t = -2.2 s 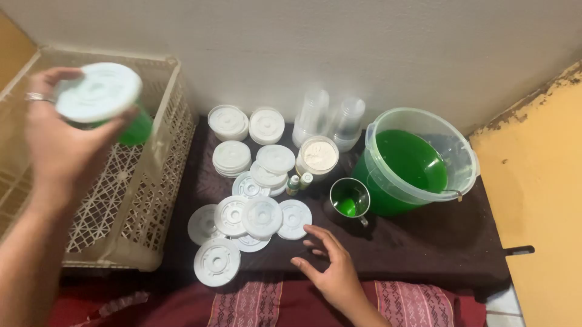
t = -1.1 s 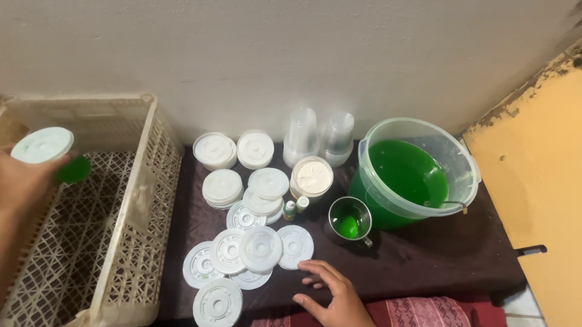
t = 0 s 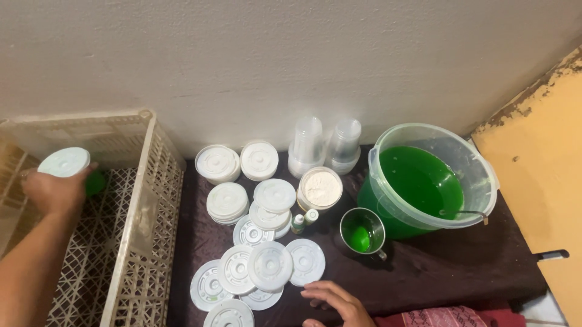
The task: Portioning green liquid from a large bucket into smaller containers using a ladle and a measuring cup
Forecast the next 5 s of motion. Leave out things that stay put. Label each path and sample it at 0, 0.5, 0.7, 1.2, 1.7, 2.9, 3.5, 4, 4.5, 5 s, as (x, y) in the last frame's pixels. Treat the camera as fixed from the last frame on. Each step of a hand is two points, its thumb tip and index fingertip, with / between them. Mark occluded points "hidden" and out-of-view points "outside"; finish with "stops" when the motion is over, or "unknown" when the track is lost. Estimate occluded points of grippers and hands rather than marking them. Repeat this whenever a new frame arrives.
plastic cup of green liquid with white lid: (70, 168) (73, 168) (71, 171) (70, 172) (74, 171) (72, 175) (71, 200) stops
left hand: (95, 162)/(46, 173) (95, 164)/(45, 176) (93, 167)/(43, 179) (97, 167)/(36, 174) (99, 169)/(55, 172) (103, 177)/(43, 167) (86, 207)/(11, 156) (44, 214)/(17, 201) outside/(343, 323) (391, 258)/(378, 267)
right hand: (304, 323)/(302, 297) (306, 324)/(302, 298) (305, 326)/(302, 299) (304, 326)/(302, 302) outside/(301, 303) outside/(301, 305) outside/(302, 305) (321, 322)/(315, 303) (506, 236)/(511, 229) (484, 207)/(491, 212)

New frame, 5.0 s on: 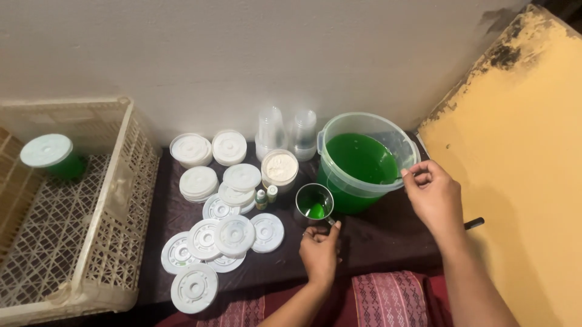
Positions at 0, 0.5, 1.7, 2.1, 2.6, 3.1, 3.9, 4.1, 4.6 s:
steel ladle: (400, 177) (407, 171) (375, 148) (385, 162) (379, 146) (380, 162) (382, 165) (379, 146) (376, 164)
left hand: (337, 222)/(327, 232) (326, 226)/(330, 236) (315, 225)/(326, 233) (318, 226)/(325, 237) (313, 227)/(317, 241) (307, 227)/(312, 242) stops
right hand: (404, 173)/(410, 178) (403, 168)/(404, 176) (377, 143)/(383, 144) (387, 162)/(402, 169) (382, 139)/(383, 139) (375, 153)/(382, 157) (381, 152)/(386, 158) (384, 136)/(389, 142) (372, 153)/(381, 165)

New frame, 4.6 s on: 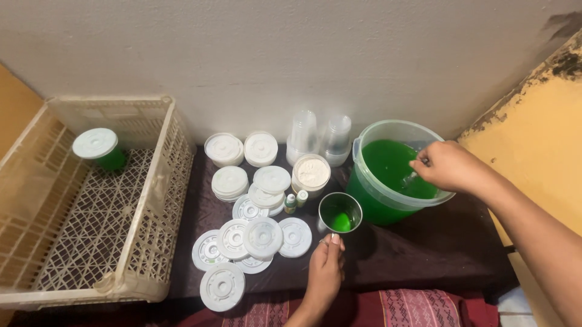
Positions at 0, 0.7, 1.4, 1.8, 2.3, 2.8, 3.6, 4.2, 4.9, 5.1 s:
steel measuring mug: (339, 213) (340, 214) (347, 216) (350, 216) (351, 215) (352, 215) (360, 205) stops
steel ladle: (412, 174) (418, 172) (422, 163) (425, 164) (430, 164) (430, 165) (441, 156) (437, 149) (417, 165) (417, 166)
left hand: (336, 236)/(341, 252) (337, 236)/(341, 253) (338, 235)/(334, 256) (339, 235)/(335, 255) (337, 234)/(333, 255) (338, 235)/(334, 256) (343, 222)/(336, 244) (345, 216)/(336, 241) stops
right hand: (411, 164)/(419, 176) (420, 161)/(424, 165) (459, 136)/(459, 147) (476, 136)/(473, 154) (489, 133)/(487, 156) (477, 135)/(496, 162) (496, 122)/(522, 153) (494, 112)/(510, 138) (466, 130)/(488, 161) (464, 132)/(487, 163)

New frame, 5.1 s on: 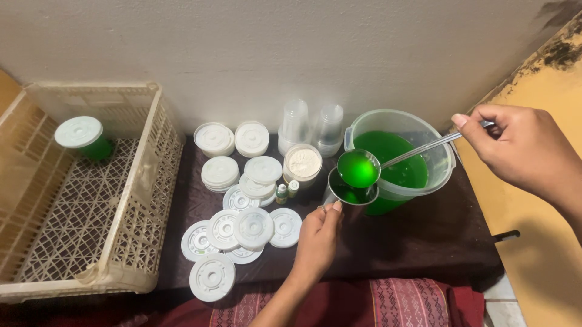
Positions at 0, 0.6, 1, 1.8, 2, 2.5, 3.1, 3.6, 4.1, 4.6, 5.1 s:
steel ladle: (409, 153) (406, 160) (407, 162) (405, 173) (406, 175) (440, 145) (426, 158) (426, 157) (439, 144) (442, 138) (441, 136)
right hand: (457, 119)/(480, 150) (457, 132)/(469, 154) (459, 138)/(477, 159) (456, 195)/(470, 200) (460, 199)/(469, 201) (492, 126)/(498, 150) (459, 141)/(467, 164) (478, 133)/(488, 158) (494, 115)/(510, 145) (500, 104)/(517, 134) (499, 101)/(517, 132)

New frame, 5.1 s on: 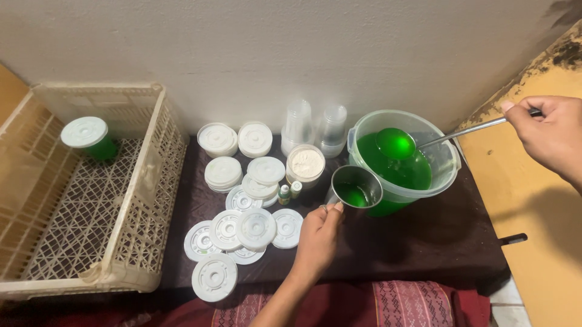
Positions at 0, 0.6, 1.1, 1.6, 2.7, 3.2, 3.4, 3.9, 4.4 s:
steel ladle: (446, 137) (444, 138) (437, 142) (423, 155) (409, 167) stops
right hand: (505, 101)/(523, 133) (505, 98)/(532, 131) (496, 100)/(528, 134) (477, 112)/(505, 146) (459, 133)/(478, 165) (458, 139)/(476, 170) (459, 139)/(472, 169) (459, 140)/(474, 169) (460, 141)/(478, 172)

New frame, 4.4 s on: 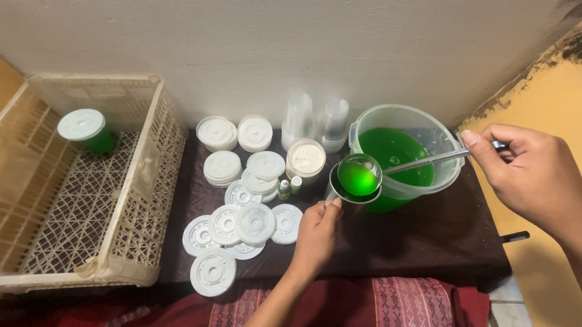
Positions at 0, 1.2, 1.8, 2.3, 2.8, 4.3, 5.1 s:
steel ladle: (413, 163) (420, 156) (425, 155) (426, 158) (410, 175) (420, 163) (439, 147)
right hand: (467, 136)/(485, 168) (481, 133)/(491, 168) (485, 142)/(496, 176) (488, 164)/(500, 187) (454, 201)/(476, 212) (469, 140)/(475, 164) (498, 117)/(515, 148)

